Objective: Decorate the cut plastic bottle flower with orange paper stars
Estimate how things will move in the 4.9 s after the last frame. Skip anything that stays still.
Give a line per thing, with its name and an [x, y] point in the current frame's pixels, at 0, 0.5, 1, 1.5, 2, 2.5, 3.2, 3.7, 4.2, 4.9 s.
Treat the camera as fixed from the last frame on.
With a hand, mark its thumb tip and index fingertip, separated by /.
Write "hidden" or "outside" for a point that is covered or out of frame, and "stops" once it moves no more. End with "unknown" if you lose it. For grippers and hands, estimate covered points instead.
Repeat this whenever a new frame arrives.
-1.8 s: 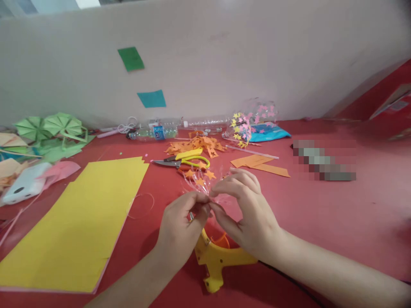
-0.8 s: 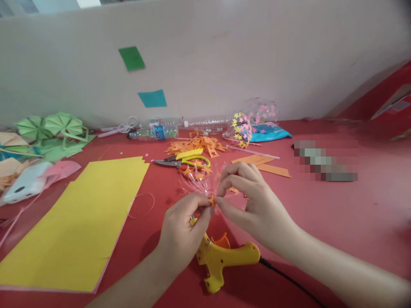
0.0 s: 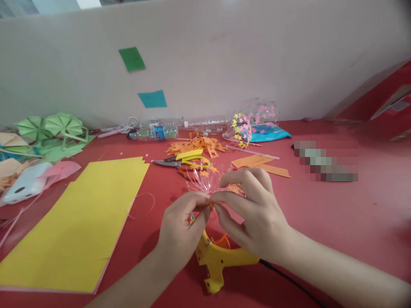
clear cut plastic bottle flower: [205, 188] [207, 189] [207, 191] [207, 195] [215, 195] [214, 195] [206, 196] stops
orange paper star: [211, 204] [210, 202] [204, 194] [197, 194] [204, 201] [207, 198] [203, 176] stops
left hand: [206, 205]/[213, 206] [206, 204]/[213, 207] [203, 199]/[205, 198] [199, 198]/[199, 198] [201, 206]/[210, 203] [202, 205]/[207, 203] [186, 196]/[188, 197] [176, 184]/[172, 189] [179, 179]/[175, 178] [174, 177]/[171, 172]
right hand: [221, 202]/[213, 202] [219, 201]/[213, 204] [224, 190]/[218, 182] [220, 193]/[213, 188] [210, 198]/[207, 199] [214, 195]/[210, 193] [229, 176]/[227, 171] [234, 192]/[230, 177] [234, 199]/[223, 186] [236, 185]/[231, 186]

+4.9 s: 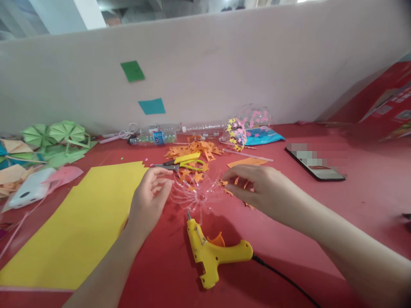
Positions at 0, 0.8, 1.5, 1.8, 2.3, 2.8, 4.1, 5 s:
yellow hot glue gun: [212, 254] [212, 254] [212, 254] [212, 254] [212, 254] [212, 254] [240, 246] [244, 248]
orange paper star: hidden hidden hidden [235, 191] [243, 184] [219, 232] hidden hidden
left hand: [171, 179]/[169, 175] [176, 190]/[182, 191] [176, 191]/[182, 192] [177, 194]/[184, 195] [181, 202]/[188, 204] [210, 233]/[211, 246] [212, 240]/[221, 252] [218, 232]/[215, 250]
right hand: [229, 185]/[225, 187] [229, 169]/[226, 173] [240, 192]/[240, 194] [234, 193]/[236, 198] [247, 182]/[246, 190] [228, 231]/[227, 245] [230, 245]/[238, 250] [227, 252]/[234, 251]

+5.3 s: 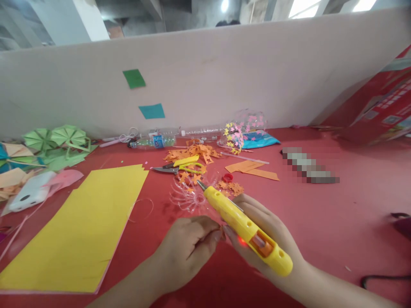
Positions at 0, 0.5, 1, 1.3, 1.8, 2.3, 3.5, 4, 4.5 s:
yellow hot glue gun: [243, 226] [256, 226] [244, 228] [245, 229] [244, 231] [244, 230] [215, 261] stops
orange paper star: hidden [196, 204] [191, 195] [191, 195] [191, 194] [191, 194] [212, 232] [224, 203] [222, 179]
left hand: [217, 231]/[221, 248] [193, 208]/[195, 222] [186, 200]/[189, 211] [188, 200]/[189, 214] [187, 200]/[189, 213] [186, 199]/[188, 213] [209, 232]/[206, 248] [195, 204]/[198, 210] [195, 189]/[198, 186]
right hand: [227, 233]/[234, 238] [233, 225]/[236, 234] [227, 230]/[239, 245] [225, 230]/[240, 245] [224, 234]/[243, 247] [224, 234]/[244, 248] [227, 237]/[215, 238] [235, 207]/[230, 214] [231, 177]/[233, 185]

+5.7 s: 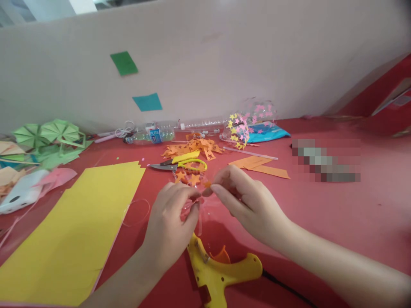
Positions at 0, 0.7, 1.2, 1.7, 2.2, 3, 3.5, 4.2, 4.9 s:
orange paper star: [207, 184] [201, 200] [200, 201] [201, 199] [200, 200] [201, 199] [198, 197] [196, 197] [199, 199]
left hand: [195, 199]/[201, 199] [192, 199]/[201, 198] [191, 202]/[201, 198] [195, 198]/[202, 198] [195, 196]/[202, 199] [196, 196]/[200, 201] [190, 193]/[193, 195] [188, 194]/[192, 190] [193, 200]/[196, 190]
right hand: [214, 187]/[217, 192] [209, 198]/[211, 204] [209, 199]/[211, 203] [209, 198]/[207, 196] [209, 197]/[206, 195] [212, 199]/[203, 196] [214, 195]/[202, 186] [208, 202]/[206, 205] [210, 205]/[207, 202]

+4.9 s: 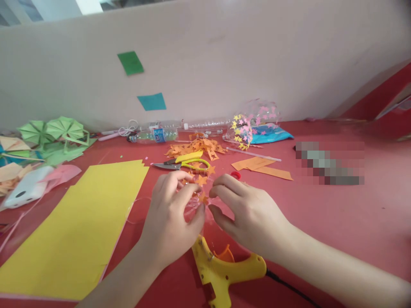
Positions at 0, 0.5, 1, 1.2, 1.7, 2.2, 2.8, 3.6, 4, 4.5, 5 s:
clear cut plastic bottle flower: [202, 201] [202, 201] [204, 200] [203, 200] [199, 197] [198, 196] [200, 199] [199, 198] [203, 196] [193, 181] [187, 179]
orange paper star: [204, 198] [204, 196] [205, 195] [204, 196] [197, 193] hidden hidden hidden hidden hidden hidden
left hand: [198, 199]/[202, 189] [190, 193]/[194, 189] [173, 179]/[172, 185] [176, 180]/[170, 174] [177, 189]/[174, 183] [176, 172]/[174, 171] [176, 191]/[177, 194] [167, 199]/[169, 195] [200, 203]/[198, 193] [202, 189]/[198, 184] [199, 189]/[196, 180]
right hand: [216, 204]/[212, 201] [221, 198]/[217, 199] [234, 185]/[229, 191] [239, 187]/[232, 189] [238, 197]/[230, 201] [234, 211]/[215, 209] [236, 178]/[230, 184] [224, 183]/[222, 188] [223, 183]/[222, 190] [230, 184]/[229, 195] [232, 196]/[231, 211]

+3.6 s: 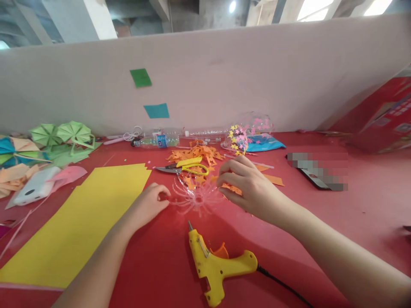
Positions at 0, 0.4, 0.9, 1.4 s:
clear cut plastic bottle flower: [198, 198] [202, 197] [193, 184] [188, 181]
left hand: [169, 200]/[170, 196] [199, 204]/[197, 195] [201, 191]/[197, 187] [198, 190]/[196, 182]
right hand: [220, 185]/[219, 190] [220, 184]/[219, 191] [225, 185]/[224, 195] [226, 195]/[225, 207]

